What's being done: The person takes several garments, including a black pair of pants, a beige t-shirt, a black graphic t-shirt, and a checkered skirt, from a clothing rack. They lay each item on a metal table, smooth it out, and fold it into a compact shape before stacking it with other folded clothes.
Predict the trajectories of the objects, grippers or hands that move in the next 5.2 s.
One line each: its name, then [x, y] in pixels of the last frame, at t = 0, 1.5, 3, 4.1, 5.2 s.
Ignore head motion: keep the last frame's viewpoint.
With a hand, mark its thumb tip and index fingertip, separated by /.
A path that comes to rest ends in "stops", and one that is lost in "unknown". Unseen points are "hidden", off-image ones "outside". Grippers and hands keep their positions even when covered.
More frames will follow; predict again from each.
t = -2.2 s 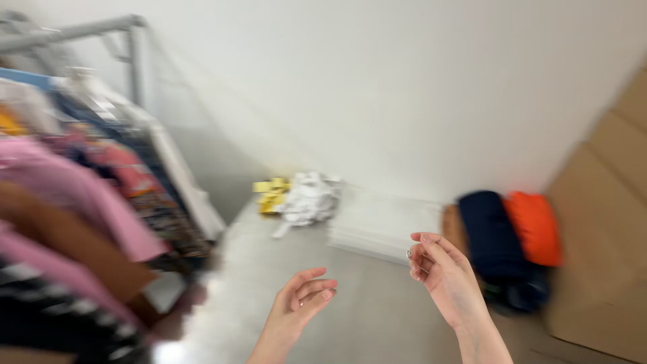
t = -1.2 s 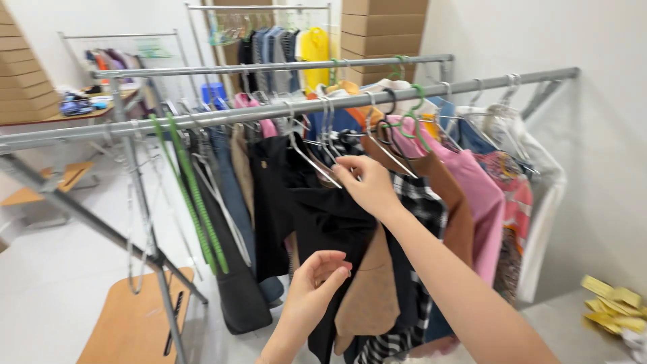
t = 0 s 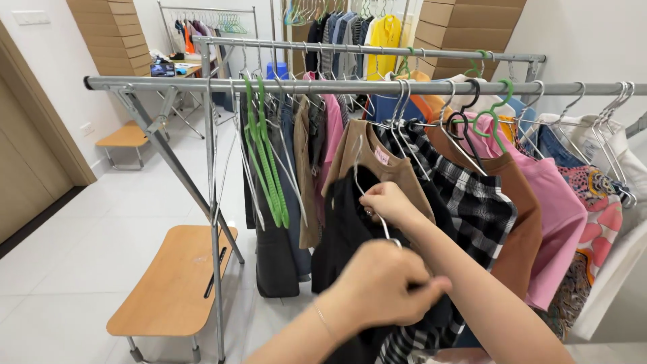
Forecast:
black pants: [349, 238] [298, 339] hidden hidden hidden
white wire hanger: [372, 207] [302, 163] hidden hidden hidden
left hand: [446, 284]/[405, 294] [331, 290]/[324, 300] outside unknown
right hand: [362, 200]/[364, 204] [324, 330]/[330, 259] unknown

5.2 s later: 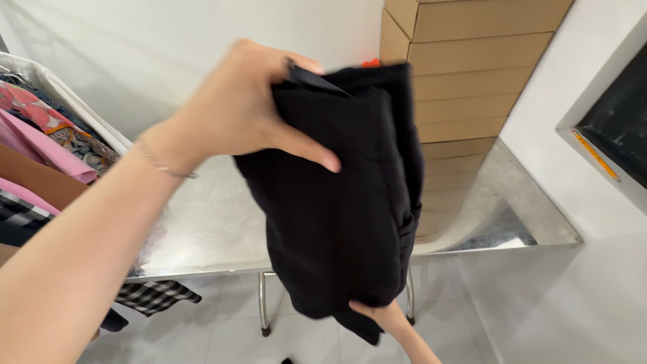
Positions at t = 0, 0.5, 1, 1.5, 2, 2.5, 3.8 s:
black pants: [339, 207] [249, 197] [269, 191] [267, 196] [260, 184] [268, 186] [265, 177]
left hand: [341, 169]/[286, 111] [126, 161]/[92, 161] [174, 199]/[157, 223] [180, 193]/[165, 209] [147, 204]/[145, 209] [161, 213]/[151, 236] [280, 192]/[278, 184]
right hand: [350, 303]/[366, 279] [446, 261]/[453, 272] [431, 190]/[446, 189] [423, 181]/[441, 181] [424, 165]/[430, 165] [409, 180]/[430, 188] [400, 182]/[402, 177]

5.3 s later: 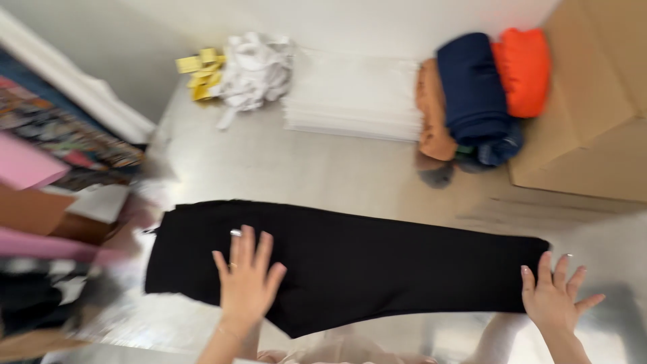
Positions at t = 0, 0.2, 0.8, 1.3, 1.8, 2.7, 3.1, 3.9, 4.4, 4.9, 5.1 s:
black pants: [329, 265] [329, 265] [319, 284] [331, 273] [356, 272] [369, 279] [368, 280] [398, 274] [407, 272] [404, 272] [402, 274]
left hand: [283, 271]/[270, 238] [219, 258]/[202, 234] [146, 262]/[145, 265] [175, 255]/[168, 267] [254, 259]/[240, 262] [271, 283]/[282, 230] [285, 263]/[277, 240] [330, 294]/[342, 273] [328, 244]/[352, 239] [334, 269]/[351, 259] [349, 287]/[359, 258]
right hand: [519, 266]/[540, 251] [432, 252]/[450, 228] [376, 257]/[382, 233] [391, 253]/[396, 232] [391, 255]/[396, 233] [392, 258]/[397, 236] [388, 257]/[393, 236] [338, 242]/[342, 247] [350, 254]/[365, 246] [341, 333]/[361, 289] [375, 337]/[378, 306]

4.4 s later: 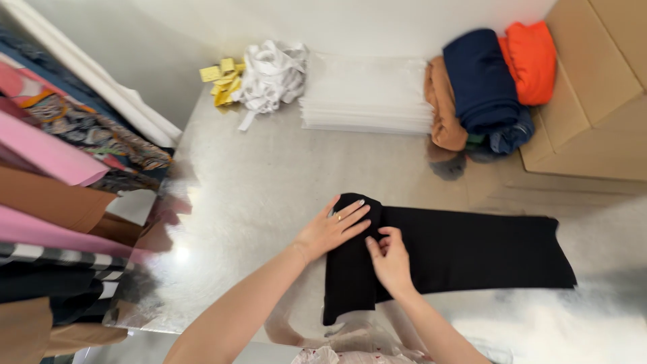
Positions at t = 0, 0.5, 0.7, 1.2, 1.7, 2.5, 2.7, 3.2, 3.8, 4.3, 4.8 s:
black pants: [425, 253] [423, 249] [423, 251] [398, 244] [391, 232] [403, 251] [403, 251] [405, 240] [415, 210] [428, 172] [534, 60]
left hand: [347, 230]/[370, 224] [354, 250]/[370, 242] [371, 262]/[378, 239] [339, 278]/[343, 252] [360, 238]/[338, 241] [372, 274]/[364, 240] [376, 248]/[358, 241] [368, 222]/[350, 231] [390, 222]/[377, 226] [442, 179]/[420, 173] [538, 45]/[504, 53]
right hand: [368, 239]/[381, 233] [364, 311]/[380, 270] [398, 311]/[398, 285] [403, 307]/[403, 284] [405, 255]/[419, 266] [419, 289]/[397, 271] [422, 269]/[422, 261] [405, 284]/[389, 242] [423, 190]/[424, 195] [446, 175]/[440, 188] [628, 77]/[609, 66]

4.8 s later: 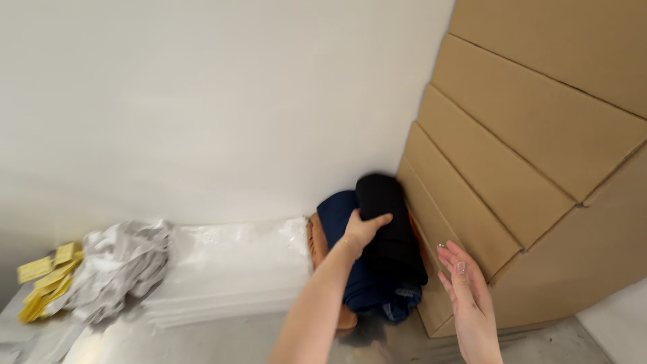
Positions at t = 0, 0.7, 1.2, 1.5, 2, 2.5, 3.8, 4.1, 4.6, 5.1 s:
left hand: [387, 212]/[367, 211] [388, 224]/[362, 207] [371, 247]/[360, 234] [277, 318]/[281, 302] unknown
right hand: [460, 267]/[445, 245] [421, 258]/[417, 239] [409, 260]/[404, 244] [329, 279]/[326, 258] unknown

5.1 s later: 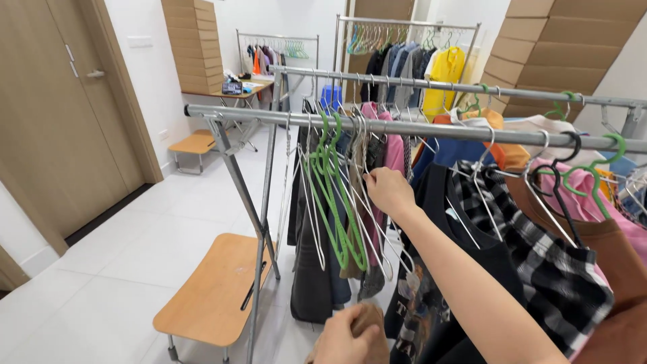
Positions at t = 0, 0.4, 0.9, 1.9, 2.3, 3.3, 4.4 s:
beige patterned t-shirt: [369, 336] outside outside hidden hidden hidden outside
white wire hanger: [382, 214] [369, 205] [369, 205] hidden hidden hidden hidden
left hand: [376, 327]/[373, 318] [388, 353]/[391, 338] outside outside outside outside outside
right hand: [369, 176]/[371, 190] [422, 316]/[418, 319] outside unknown

